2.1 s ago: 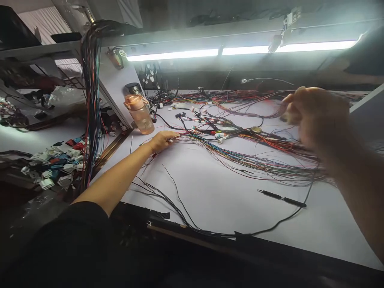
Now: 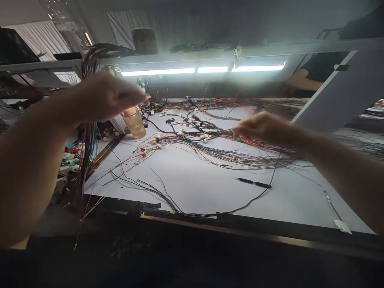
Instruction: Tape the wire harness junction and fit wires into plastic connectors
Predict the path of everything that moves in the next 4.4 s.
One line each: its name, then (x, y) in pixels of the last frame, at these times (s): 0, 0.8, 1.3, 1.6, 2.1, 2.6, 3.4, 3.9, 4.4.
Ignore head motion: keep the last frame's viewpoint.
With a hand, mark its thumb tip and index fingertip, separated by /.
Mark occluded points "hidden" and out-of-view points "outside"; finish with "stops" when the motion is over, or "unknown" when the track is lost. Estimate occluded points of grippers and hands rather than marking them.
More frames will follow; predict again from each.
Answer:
dark red wire bundle with black taped splice: (192, 118) (190, 185) (183, 194) stops
bright red wire bundle: hidden hidden hidden hidden (204, 140) (218, 103) (197, 89) (199, 93) (191, 168)
right hand: (233, 130)/(237, 139) (237, 176)/(237, 179) (208, 143)/(208, 145) (209, 141)/(208, 142) (203, 145)/(204, 146) unknown

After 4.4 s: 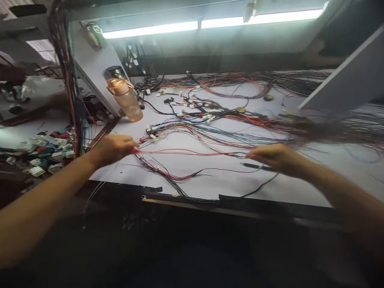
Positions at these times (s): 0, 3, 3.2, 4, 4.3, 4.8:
bright red wire bundle: (192, 152) (254, 171) stops
white plastic connector with short leads: (346, 204) (346, 204) (355, 201) (229, 167) (207, 159) (211, 145)
right hand: (252, 158)/(248, 158) (286, 175)/(286, 163) (343, 189)/(348, 186) (240, 161)/(226, 163) (209, 166)/(204, 152) (211, 145)/(210, 146)

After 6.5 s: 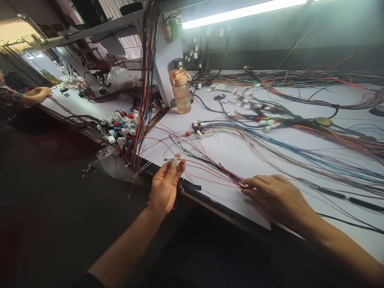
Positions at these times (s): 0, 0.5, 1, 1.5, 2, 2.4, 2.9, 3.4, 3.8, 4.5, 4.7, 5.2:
bright red wire bundle: (222, 180) (190, 166) (186, 174) (189, 176) (232, 181) (240, 188) (248, 194) (254, 197) (267, 209) (271, 208) (274, 211) (275, 211)
white plastic connector with short leads: (175, 162) (174, 156) (167, 156) (169, 157) (175, 159) (179, 160) (182, 162) (182, 169) (185, 170) (190, 171) stops
left hand: (176, 162)/(177, 158) (176, 159)/(179, 154) (171, 159)/(172, 155) (170, 160)/(174, 156) (174, 160)/(174, 158) (176, 161)/(177, 160) (182, 166)/(179, 157) (181, 166)/(180, 164) (183, 169)/(183, 164) (188, 170)/(186, 165) (189, 171)/(187, 166) (192, 172)/(188, 168)
right hand: (245, 190)/(244, 186) (188, 163)/(184, 158) (184, 159)/(184, 159) (186, 159)/(185, 163) (188, 162)/(188, 169) (190, 168)/(190, 174) (191, 169)/(192, 175) (192, 173)/(193, 178) (194, 179)/(195, 183) (200, 179)/(200, 182) (200, 180)/(201, 183) (203, 182)/(203, 180)

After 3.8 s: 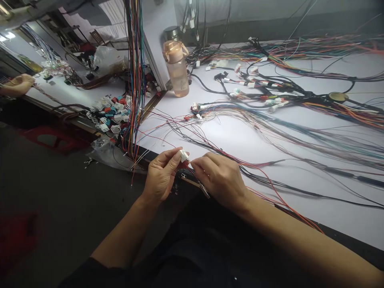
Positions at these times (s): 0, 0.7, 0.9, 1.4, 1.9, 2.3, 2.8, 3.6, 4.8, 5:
bright red wire bundle: (273, 192) (278, 189) (281, 192) (282, 192) (280, 192) (278, 192) (278, 194) (280, 193) stops
white plastic connector with short leads: (184, 156) (188, 157) (191, 157) (191, 157) (191, 160) (188, 169) (188, 172) (190, 163) (192, 166) (193, 167)
left hand: (182, 155)/(181, 149) (187, 156)/(185, 151) (188, 156)/(187, 151) (191, 157)/(187, 154) (191, 160)/(187, 156) (188, 170)/(183, 165) (190, 173)/(185, 169) (189, 163)/(185, 159) (192, 168)/(188, 161) (192, 169)/(187, 162)
right hand: (194, 165)/(196, 169) (201, 165)/(201, 168) (201, 166)/(202, 169) (204, 167)/(204, 166) (203, 168)/(200, 169) (197, 177)/(195, 178) (198, 181)/(194, 181) (205, 177)/(205, 190) (205, 176)/(204, 181) (205, 175)/(205, 184)

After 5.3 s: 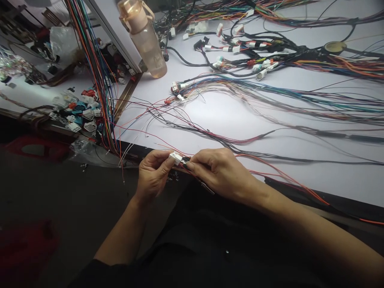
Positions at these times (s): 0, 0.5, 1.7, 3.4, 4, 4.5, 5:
bright red wire bundle: (270, 170) (271, 170) (262, 180) (232, 152) (232, 151) (220, 152) (220, 152)
white plastic connector with short leads: (176, 158) (181, 157) (153, 149) hidden hidden (190, 150) hidden
black pen-shaped tool: (348, 137) (348, 137) (348, 137) (348, 137) (348, 137) (327, 122) (365, 117)
left hand: (175, 160)/(171, 154) (180, 157)/(176, 153) (154, 149)/(149, 145) unknown
right hand: (190, 163)/(194, 174) (191, 163)/(189, 164) (199, 172)/(196, 160) (283, 164)/(278, 165) (300, 161)/(295, 157) (346, 132)/(345, 132) (377, 127)/(371, 120)

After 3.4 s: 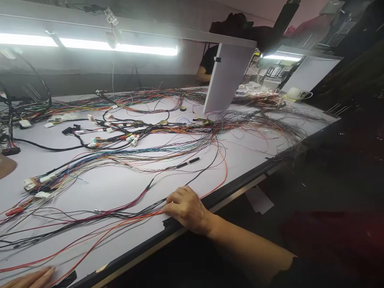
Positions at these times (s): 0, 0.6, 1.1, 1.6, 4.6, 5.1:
bright red wire bundle: (141, 218) (137, 220) (124, 231) stops
black pen-shaped tool: (188, 162) (188, 162) (180, 164) (191, 155) (167, 145) (167, 145)
taped wire harness with multicolored connectors: (147, 132) (147, 132) (147, 132) (147, 132) (153, 112) (154, 112)
right hand: (166, 209)/(166, 211) (168, 204)/(168, 201) (188, 166)/(188, 166) (195, 158)/(193, 155) (144, 107)/(148, 113) (146, 107)/(150, 114)

